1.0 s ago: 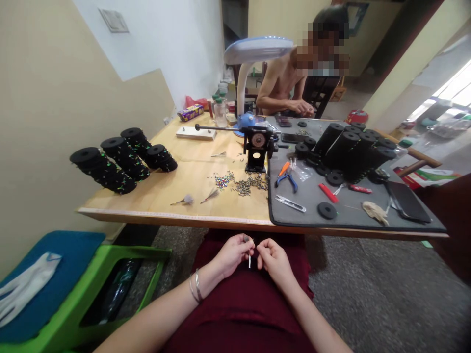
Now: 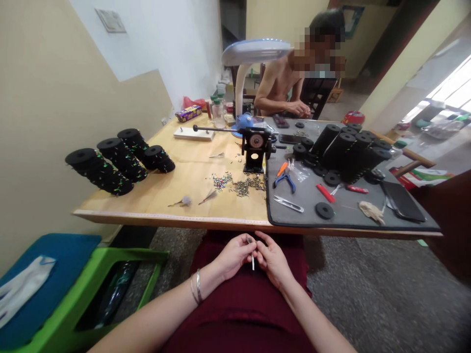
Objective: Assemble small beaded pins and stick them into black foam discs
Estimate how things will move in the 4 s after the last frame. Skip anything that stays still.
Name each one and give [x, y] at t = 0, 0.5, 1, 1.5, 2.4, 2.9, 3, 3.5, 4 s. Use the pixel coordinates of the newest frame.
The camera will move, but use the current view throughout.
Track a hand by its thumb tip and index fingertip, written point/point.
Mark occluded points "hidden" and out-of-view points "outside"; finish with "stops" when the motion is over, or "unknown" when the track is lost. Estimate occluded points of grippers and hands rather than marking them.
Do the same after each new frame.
right hand: [257, 241]/[255, 233] [253, 243]/[253, 243] [262, 238]/[262, 245] [258, 239]/[259, 245] [258, 239]/[260, 248] stops

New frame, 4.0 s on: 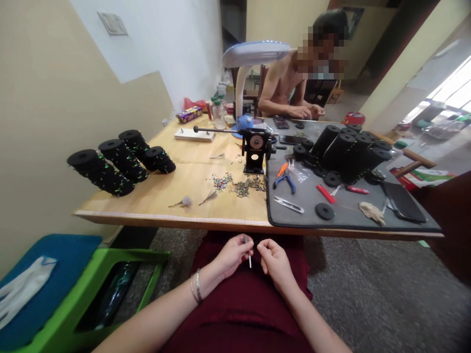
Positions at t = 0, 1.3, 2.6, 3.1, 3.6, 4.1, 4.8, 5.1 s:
left hand: [256, 242]/[252, 245] [257, 242]/[253, 245] [260, 250]/[256, 250] stops
right hand: [259, 243]/[260, 250] [259, 244]/[262, 251] [259, 242]/[260, 248] [263, 242]/[263, 247] [263, 241]/[262, 247] [263, 247]/[264, 248] [267, 243]/[267, 247] [268, 241]/[270, 246]

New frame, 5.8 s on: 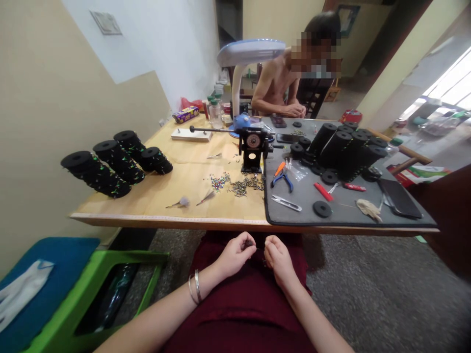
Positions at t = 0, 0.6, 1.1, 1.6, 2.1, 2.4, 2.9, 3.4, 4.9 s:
slim pin bundle with white stem: [245, 250] [245, 249] [242, 252] [237, 256] [236, 250] [242, 234] [247, 225] hidden [241, 203]
fan-shaped grey pin bundle: [179, 203] [179, 203] [179, 203] [179, 203] [179, 203] [179, 203] [179, 203] [179, 203] [245, 246]
left hand: [255, 248]/[254, 247] [255, 250]/[256, 253] [254, 243]/[253, 242] [255, 249]/[253, 248] [253, 238]/[249, 244] [258, 235]/[254, 241] [257, 230]/[255, 234] [245, 210]/[249, 209] [250, 255]/[250, 250]
right hand: [265, 240]/[267, 245] [261, 242]/[264, 247] [256, 253]/[260, 258] [259, 245]/[262, 251] [261, 241]/[255, 248] [261, 235]/[256, 237] [257, 235]/[262, 240] [265, 233]/[266, 239] [257, 237]/[258, 245]

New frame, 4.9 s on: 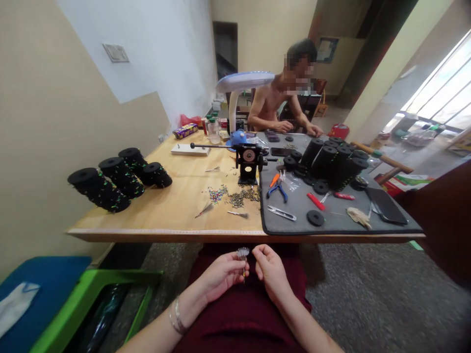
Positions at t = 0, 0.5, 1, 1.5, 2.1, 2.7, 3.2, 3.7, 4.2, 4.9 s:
left hand: [247, 265]/[247, 261] [251, 268]/[251, 263] [250, 267]/[251, 263] [251, 267]/[252, 261] [249, 256]/[245, 260] [245, 253]/[241, 257] [245, 254]/[242, 258] [248, 257]/[242, 263] [253, 261]/[247, 265] [248, 258]/[245, 264]
right hand: [254, 247]/[255, 256] [252, 249]/[255, 257] [253, 248]/[254, 256] [253, 248]/[254, 257] [253, 249]/[254, 258] [248, 254]/[251, 264] [248, 254]/[251, 263] [250, 251]/[250, 259] [254, 249]/[257, 257] [248, 256]/[251, 261]

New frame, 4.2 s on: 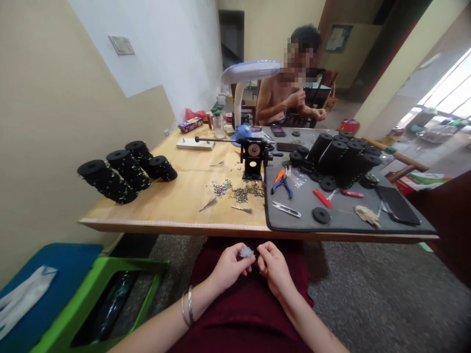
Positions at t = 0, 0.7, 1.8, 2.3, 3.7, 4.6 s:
fan-shaped grey pin bundle: [246, 253] [238, 252] [230, 240] [223, 233] [182, 205] [182, 205]
silver thread snips: [286, 209] [286, 209] [286, 209] [286, 209] [286, 209] [272, 258]
left hand: [258, 256]/[250, 260] [252, 253]/[249, 259] [248, 243]/[240, 246] [239, 238]/[235, 240] [261, 245]/[259, 249] [256, 256]/[254, 262]
right hand: [258, 244]/[261, 252] [252, 251]/[254, 256] [260, 256]/[256, 263] [253, 246]/[255, 254] [280, 237]/[277, 238] [274, 253]/[267, 270]

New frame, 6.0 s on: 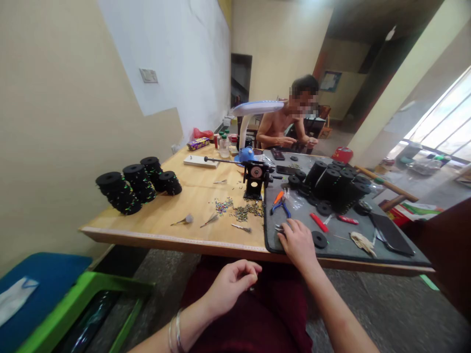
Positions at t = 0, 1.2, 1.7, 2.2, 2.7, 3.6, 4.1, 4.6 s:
left hand: [259, 275]/[256, 281] [203, 270]/[209, 261] [210, 270]/[216, 255] [210, 267]/[214, 242] [213, 262]/[216, 243] [213, 262]/[216, 243] [218, 254]/[222, 242] [247, 258]/[243, 266]
right hand: [280, 231]/[280, 228] [222, 241]/[223, 247] [222, 240]/[224, 246] [222, 240]/[224, 245] [237, 243]/[237, 246] [250, 247]/[248, 248] [249, 249]/[246, 251] [255, 261]/[250, 256]

